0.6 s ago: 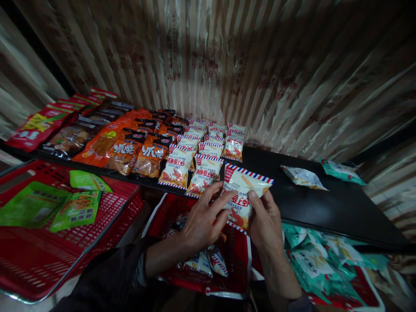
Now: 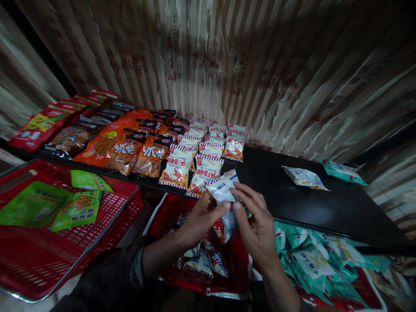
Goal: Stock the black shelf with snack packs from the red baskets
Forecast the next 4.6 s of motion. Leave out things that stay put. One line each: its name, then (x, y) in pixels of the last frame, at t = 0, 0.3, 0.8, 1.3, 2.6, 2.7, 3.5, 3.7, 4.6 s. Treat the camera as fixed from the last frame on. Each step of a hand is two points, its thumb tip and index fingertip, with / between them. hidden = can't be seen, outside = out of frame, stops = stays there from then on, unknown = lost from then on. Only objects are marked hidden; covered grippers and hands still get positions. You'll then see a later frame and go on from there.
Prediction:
white shrimp snack pack with striped edges: (225, 198) (218, 191) (213, 186) (207, 186) (210, 193) (208, 191) (237, 190) (222, 199) (274, 159)
left hand: (232, 204)/(230, 189) (216, 186)/(218, 182) (204, 174)/(203, 181) (192, 165)/(198, 173) (210, 176)/(209, 176) (206, 173)/(207, 176) (214, 184)/(216, 175) (213, 178)/(213, 183) (227, 200)/(229, 201)
right hand: (238, 205)/(232, 191) (241, 194)/(244, 182) (231, 198)/(230, 188) (222, 203)/(219, 193) (224, 205)/(227, 188) (223, 208)/(227, 189) (240, 203)/(248, 183) (235, 203)/(232, 189) (278, 168)/(277, 164)

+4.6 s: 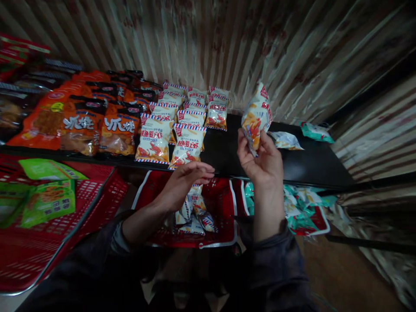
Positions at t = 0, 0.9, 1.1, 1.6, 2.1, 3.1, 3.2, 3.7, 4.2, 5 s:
white shrimp snack pack with striped edges: (257, 119) (227, 157) (240, 132) (228, 117) (218, 120) (216, 122) stops
white shrimp snack pack with striped edges: (207, 223) (207, 223) (207, 223) (207, 223) (207, 223) (207, 223) (207, 223) (207, 223) (209, 215) (213, 204)
left hand: (210, 167)/(212, 169) (219, 167)/(220, 158) (222, 139)/(222, 131) (223, 129)/(216, 115) (224, 133)/(212, 120) (223, 134)/(211, 125) (223, 134)/(210, 125) (229, 144)/(222, 133) (192, 235)/(200, 216) (197, 198)/(196, 185)
right hand: (261, 130)/(260, 125) (231, 170)/(226, 163) (240, 145)/(239, 138) (230, 129)/(232, 122) (221, 133)/(222, 126) (220, 134)/(221, 125) (220, 134)/(221, 125) (224, 141)/(227, 130) (207, 228)/(202, 208) (222, 202)/(217, 189)

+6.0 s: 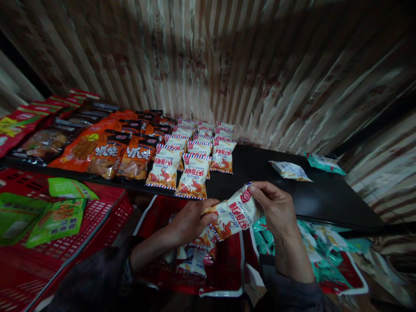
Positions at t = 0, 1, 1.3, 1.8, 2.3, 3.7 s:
white shrimp snack pack with striped edges: (234, 213) (211, 172) (208, 176) (192, 187) (183, 193) (196, 193)
left hand: (214, 214)/(224, 208) (209, 194)/(206, 184) (199, 182)/(202, 180) (176, 166)/(180, 164) (167, 165)/(171, 167) (178, 168)/(183, 167)
right hand: (249, 186)/(249, 186) (216, 194)/(215, 190) (214, 197)/(218, 200) (205, 206)/(211, 215) (199, 212)/(198, 205) (222, 197)/(219, 198)

